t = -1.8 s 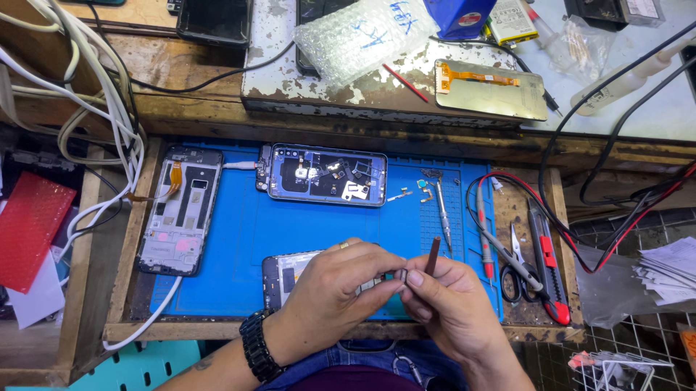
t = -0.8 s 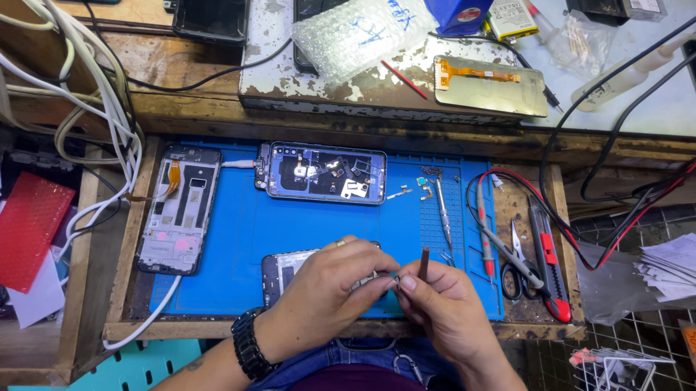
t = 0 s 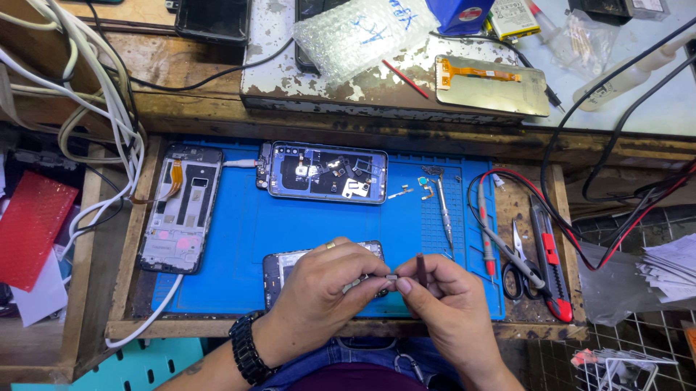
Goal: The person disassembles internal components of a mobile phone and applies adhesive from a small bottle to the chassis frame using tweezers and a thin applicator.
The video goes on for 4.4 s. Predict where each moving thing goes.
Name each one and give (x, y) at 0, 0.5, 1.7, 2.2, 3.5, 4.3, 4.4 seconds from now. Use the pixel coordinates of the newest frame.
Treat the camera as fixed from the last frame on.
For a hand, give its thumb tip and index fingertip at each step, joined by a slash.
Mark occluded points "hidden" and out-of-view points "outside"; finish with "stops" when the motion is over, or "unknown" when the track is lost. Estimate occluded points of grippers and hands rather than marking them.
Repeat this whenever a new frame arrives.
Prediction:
wooden-handled craft knife: (421, 272) (418, 268) (412, 272) (414, 267) (433, 284) (423, 314) (420, 316)
tiny white oblong component: (391, 277) (389, 275) (389, 278) (388, 277) (340, 226) stops
left hand: (387, 288)/(383, 277) (387, 285)/(381, 275) (386, 285)/(378, 281) (387, 289)/(379, 274) (336, 233)/(331, 230) (359, 283)/(354, 248) (366, 300)/(365, 255)
right hand: (403, 283)/(399, 276) (402, 282)/(399, 267) (399, 286)/(395, 273) (400, 276)/(395, 273) (413, 283)/(409, 266) (401, 299)/(406, 285) (400, 300)/(405, 288)

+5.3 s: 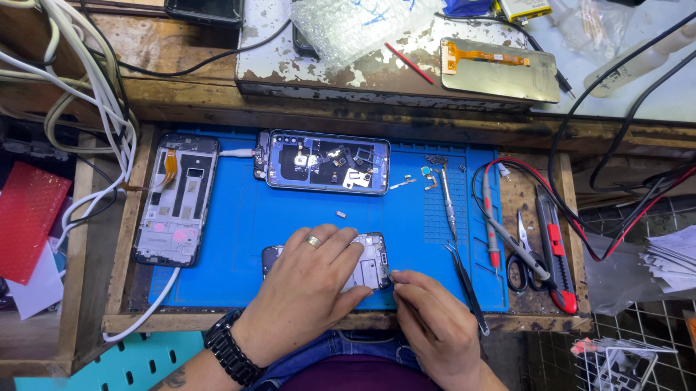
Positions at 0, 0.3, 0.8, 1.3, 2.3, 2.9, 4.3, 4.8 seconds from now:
wooden-handled craft knife: (413, 310) (412, 309) hidden hidden (437, 290) (422, 307) (436, 280) (436, 262)
left hand: (366, 293)/(361, 248) (365, 296)/(362, 247) (366, 297)/(360, 255) (367, 296)/(360, 256) (366, 301)/(368, 258) (365, 304)/(368, 259) (363, 306)/(362, 266) (364, 308)/(362, 269)
right hand: (397, 295)/(400, 285) (395, 294)/(401, 284) (391, 301)/(390, 292) (392, 300)/(390, 291) (415, 283)/(417, 275) (404, 289)/(413, 285) (417, 280)/(414, 272) (414, 268)/(413, 265)

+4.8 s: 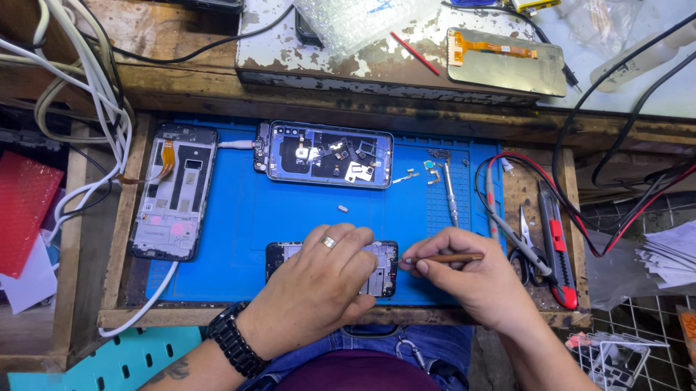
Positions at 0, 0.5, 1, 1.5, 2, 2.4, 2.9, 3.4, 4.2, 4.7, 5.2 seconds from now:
wooden-handled craft knife: (442, 258) (441, 243) (445, 258) (446, 268) (443, 274) (442, 279) (440, 263) (439, 258) (446, 263) (442, 266) (438, 270)
right hand: (420, 264)/(418, 261) (425, 253)/(424, 249) (427, 262)/(426, 258) (427, 270)/(428, 267) (414, 293)/(414, 282) (419, 277)/(414, 268) (422, 264)/(422, 264) (424, 260)/(420, 257) (440, 288)/(427, 253) (411, 310)/(431, 245) (634, 85)/(691, 59)

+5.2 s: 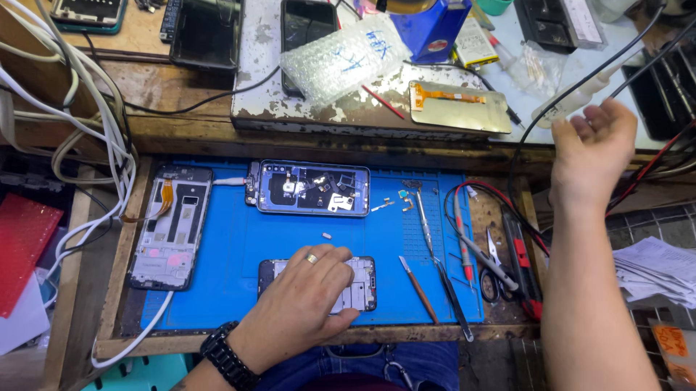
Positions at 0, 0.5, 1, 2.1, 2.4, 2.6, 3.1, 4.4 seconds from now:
small needle-tip plastic bottle: (574, 98) (579, 95) (458, 301) (427, 321) (427, 321) (428, 321) (488, 280) (560, 108)
right hand: (556, 122)/(594, 103) (559, 108)/(590, 87) (453, 316)/(468, 281) (425, 333)/(429, 302) (426, 334)/(429, 303) (428, 336)/(430, 304) (477, 294)/(503, 264) (461, 241)/(462, 229)

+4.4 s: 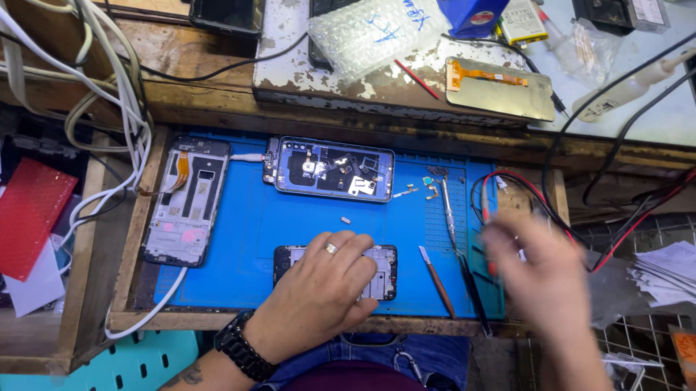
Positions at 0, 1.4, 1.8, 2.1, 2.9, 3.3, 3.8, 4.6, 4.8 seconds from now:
black curved tweezers: (473, 291) (473, 291) (509, 292) (465, 286) (466, 290) (458, 283) (453, 279) (448, 272) (448, 268)
right hand: (493, 238)/(496, 225) (498, 300)/(506, 287) (483, 293)/(490, 269) (455, 302)/(452, 290) (436, 280)/(432, 266) (427, 273)/(431, 270) (424, 272)/(428, 270) (422, 265)/(430, 266) (425, 262)/(430, 262)

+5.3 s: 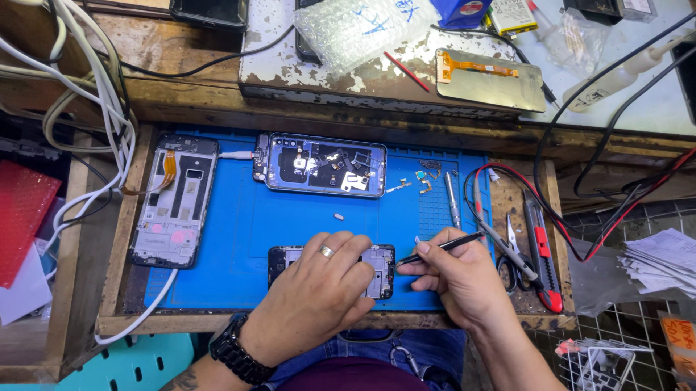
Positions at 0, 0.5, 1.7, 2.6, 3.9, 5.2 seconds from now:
black curved tweezers: (442, 248) (443, 253) (449, 263) (531, 262) (463, 229) (463, 229)
left hand: (368, 301)/(364, 275) (368, 303)/(363, 277) (377, 302)/(377, 266) (366, 280)/(361, 263) (335, 246)/(350, 254) (305, 238)/(314, 225)
right hand: (424, 245)/(425, 251) (425, 250)/(425, 256) (436, 256)/(434, 261) (504, 249)/(513, 246) (352, 259)/(351, 242) (342, 224)/(346, 220)

